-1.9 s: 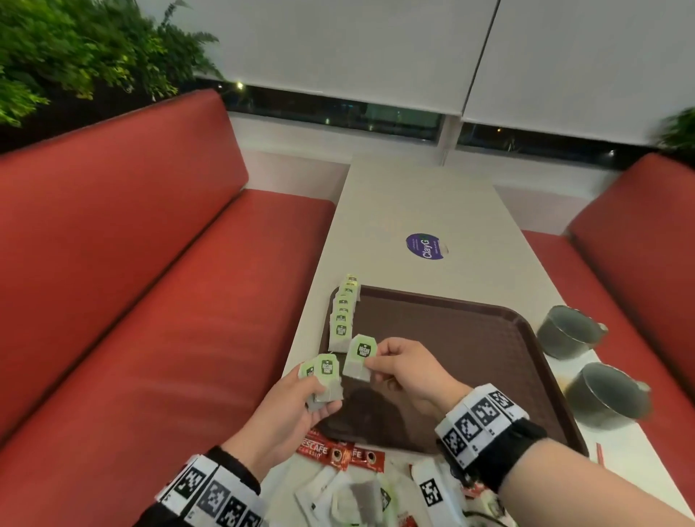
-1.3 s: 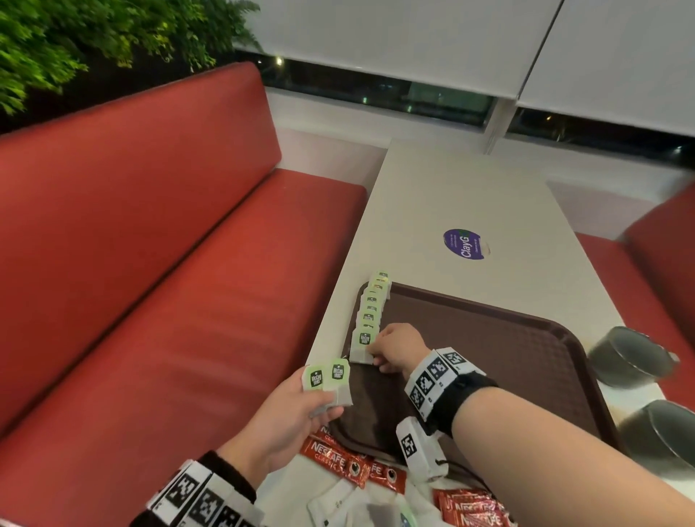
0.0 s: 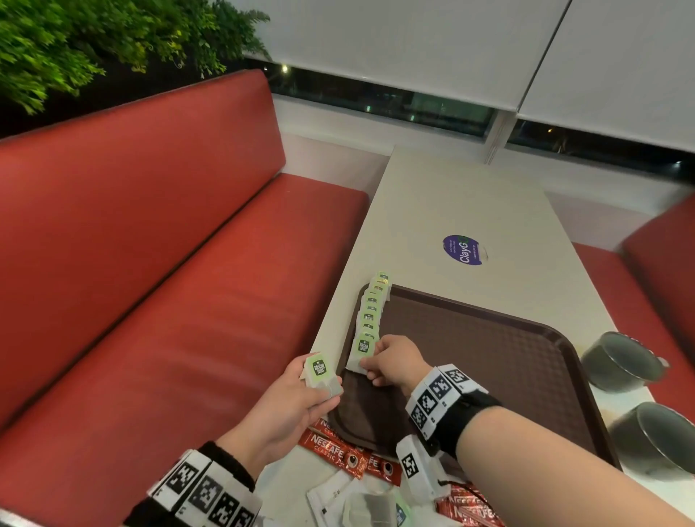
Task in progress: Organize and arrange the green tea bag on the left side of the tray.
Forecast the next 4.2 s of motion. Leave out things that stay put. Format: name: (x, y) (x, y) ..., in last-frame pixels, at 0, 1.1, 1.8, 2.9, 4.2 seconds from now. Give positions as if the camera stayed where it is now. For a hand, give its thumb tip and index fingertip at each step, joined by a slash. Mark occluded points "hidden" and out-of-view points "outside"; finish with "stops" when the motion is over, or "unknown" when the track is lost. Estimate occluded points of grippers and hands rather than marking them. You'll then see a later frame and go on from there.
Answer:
small stack of green tea bags: (321, 374) (331, 383) (318, 386) (358, 379) (355, 383)
left hand: (331, 394)/(328, 356) (344, 385)/(346, 369) (324, 390)/(328, 372) (259, 420)/(259, 395) outside
right hand: (363, 364)/(373, 355) (376, 375)/(387, 374) (369, 375)/(370, 375) (372, 382)/(374, 379) outside

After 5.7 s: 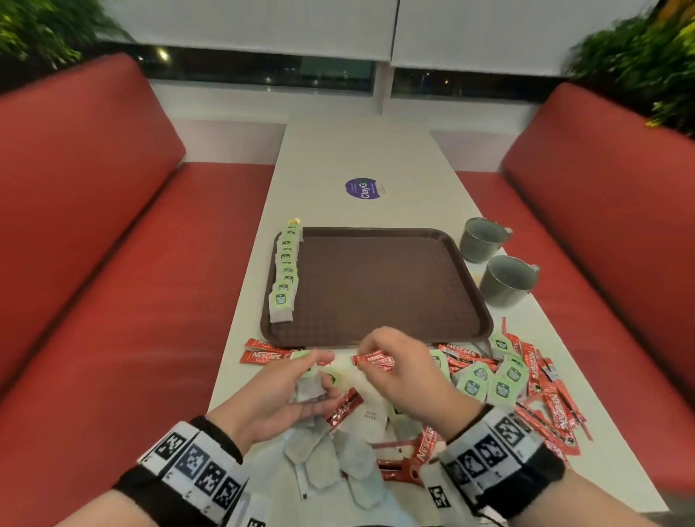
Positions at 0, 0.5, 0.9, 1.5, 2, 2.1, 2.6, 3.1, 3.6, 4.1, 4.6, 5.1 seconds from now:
stack of green tea bags: (308, 380) (341, 388) (366, 368) (413, 368) (384, 376) (380, 375) (388, 370) (372, 374) (323, 382) (297, 375) (267, 367) (244, 342)
green tea bag: hidden (435, 366) (434, 347) (410, 363) hidden hidden hidden hidden hidden hidden hidden hidden
green tea bag: hidden hidden (449, 391) (449, 391) (437, 393) (439, 393) (432, 381) (375, 371) hidden hidden hidden hidden
green tea bag: hidden hidden (408, 362) (408, 362) (408, 362) (408, 362) (408, 362) (408, 362) (400, 358) (406, 361) (357, 331) (283, 313)
left hand: (320, 352)/(336, 358) (363, 382)/(360, 365) (381, 356)/(382, 351) (429, 369)/(429, 350) (403, 362)/(406, 367) (402, 363)/(401, 362) (404, 347)/(408, 354) (390, 380)/(393, 355) (346, 387)/(341, 359) (312, 380)/(317, 354) (281, 364)/(291, 344) (258, 343)/(264, 326)
right hand: (358, 362)/(356, 357) (437, 362)/(426, 349) (429, 343)/(439, 345) (417, 346)/(420, 342) (444, 381)/(428, 371) (445, 380)/(432, 377) (424, 370)/(419, 369) (390, 342)/(385, 330) (392, 356)/(392, 337) (406, 363)/(407, 336) (362, 324)/(368, 328) (291, 317)/(289, 309)

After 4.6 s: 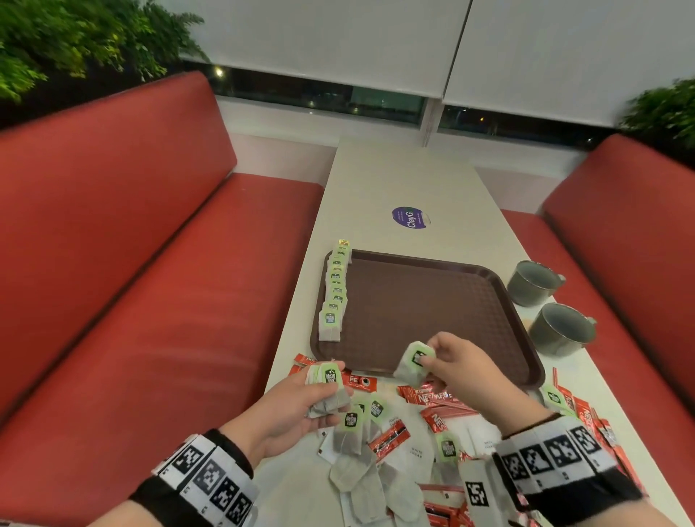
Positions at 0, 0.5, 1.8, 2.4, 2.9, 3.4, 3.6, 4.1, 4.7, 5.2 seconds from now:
stack of green tea bags: (327, 387) (304, 361) (313, 341) (295, 339) (298, 343) (311, 335) (300, 337) (295, 340) (296, 341) (301, 338)
green tea bag: (414, 363) (334, 333) (331, 321) hidden hidden hidden hidden hidden hidden hidden
left hand: (337, 385)/(347, 366) (313, 360)/(319, 344) (319, 346)/(324, 333) (302, 342)/(305, 324) (309, 348)/(308, 329) (329, 343)/(332, 322) (318, 337)/(318, 328) (313, 342)/(312, 332) (314, 343)/(311, 331) (308, 343)/(313, 327)
right hand: (420, 356)/(426, 361) (341, 337)/(341, 329) (338, 308)/(343, 308) (337, 333)/(342, 328) (333, 339)/(338, 322) (326, 339)/(332, 337) (337, 333)/(342, 332) (329, 337)/(332, 322) (339, 332)/(334, 319) (336, 330)/(339, 315)

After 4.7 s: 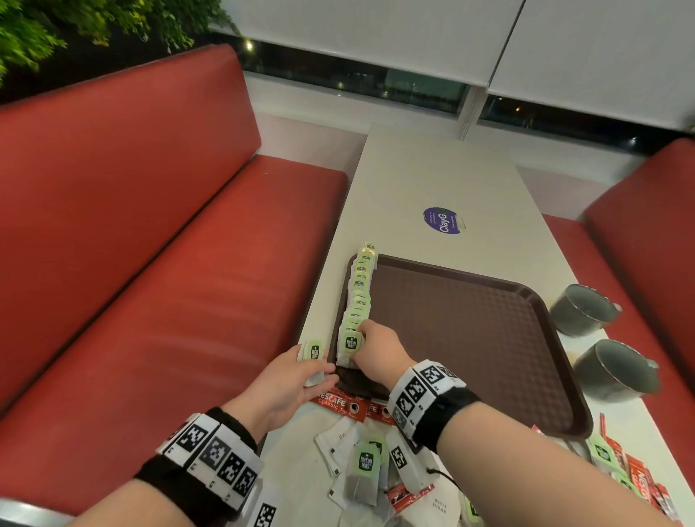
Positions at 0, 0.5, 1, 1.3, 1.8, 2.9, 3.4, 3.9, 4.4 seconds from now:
stack of green tea bags: (313, 361) (318, 357) (330, 354) (310, 353) (313, 349) hidden hidden hidden hidden
left hand: (332, 366)/(329, 349) (326, 365)/(331, 345) (349, 359)/(356, 339) (312, 340)/(318, 334) (317, 339)/(320, 333) (333, 343)/(337, 337) (337, 346)/(340, 337) (345, 347)/(346, 333) (343, 355)/(343, 341)
right hand: (359, 351)/(355, 334) (357, 349)/(361, 332) (346, 359)/(356, 357) (362, 355)/(368, 352) (355, 362)/(363, 349) (354, 365)/(361, 355) (356, 356)/(364, 338) (362, 354)/(367, 333) (365, 345)/(368, 323)

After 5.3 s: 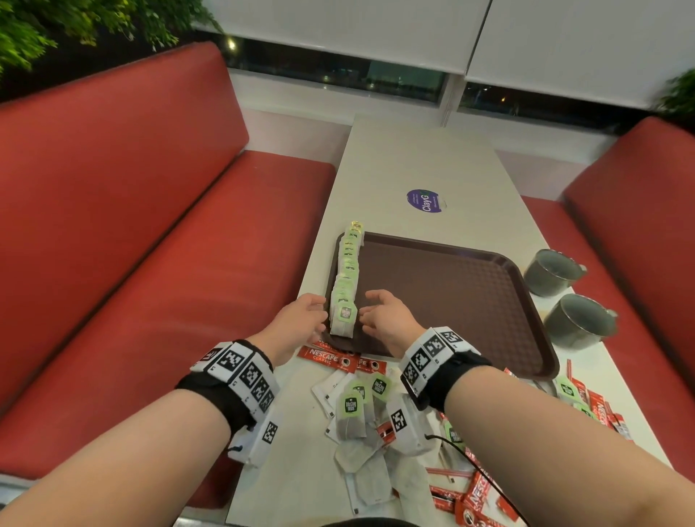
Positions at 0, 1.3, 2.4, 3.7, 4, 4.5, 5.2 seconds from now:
bunch of green tea bags: hidden (378, 381) (301, 424) (325, 399) (318, 415) (377, 391) (412, 340)
green tea bag: hidden hidden hidden hidden hidden (420, 400) (441, 347)
left hand: (323, 310)/(326, 298) (398, 393)/(397, 376) (312, 414)/(323, 406) (340, 396)/(349, 393) (337, 420)/(344, 406) (407, 397)/(410, 384) (431, 354)/(439, 343)
right hand: (366, 317)/(364, 294) (381, 390)/(377, 384) (392, 383)/(389, 378) (372, 445)/(368, 426) (372, 442)/(362, 432) (404, 406)/(414, 404) (433, 364)/(443, 358)

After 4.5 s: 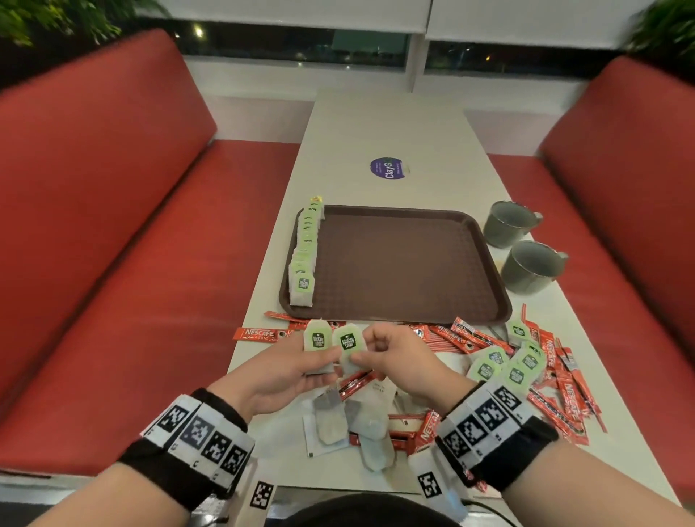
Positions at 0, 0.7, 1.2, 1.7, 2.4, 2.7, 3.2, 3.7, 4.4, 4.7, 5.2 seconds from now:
bunch of green tea bags: (318, 347) (356, 298) (310, 269) (301, 253) (298, 250) (299, 244) (294, 250) (289, 252) (288, 247) (288, 245) (280, 251)
green tea bag: (351, 348) (375, 298) (343, 201) (329, 203) (324, 196) (315, 176) stops
green tea bag: hidden hidden hidden hidden hidden (302, 229) (332, 205) (326, 207) (318, 191) (318, 191) hidden
green tea bag: hidden hidden hidden hidden hidden hidden hidden hidden (306, 247) (314, 233) (331, 214)
left hand: (344, 348)/(352, 338) (373, 309)/(382, 298) (322, 292)/(332, 259) (307, 265)/(318, 258) (312, 260)/(310, 241) (315, 251)/(313, 234) (295, 256)/(299, 236) (296, 260)/(296, 239) (306, 253)/(306, 235) (302, 248)/(301, 234) (295, 254)/(294, 245)
right hand: (348, 358)/(354, 354) (377, 317)/(385, 311) (348, 214)/(350, 209) (339, 214)/(339, 214) (331, 202)/(332, 206) (308, 241)/(312, 236) (342, 215)/(343, 210) (336, 215)/(336, 210) (308, 246)/(310, 241) (317, 236)/(321, 230) (335, 216)/(336, 209)

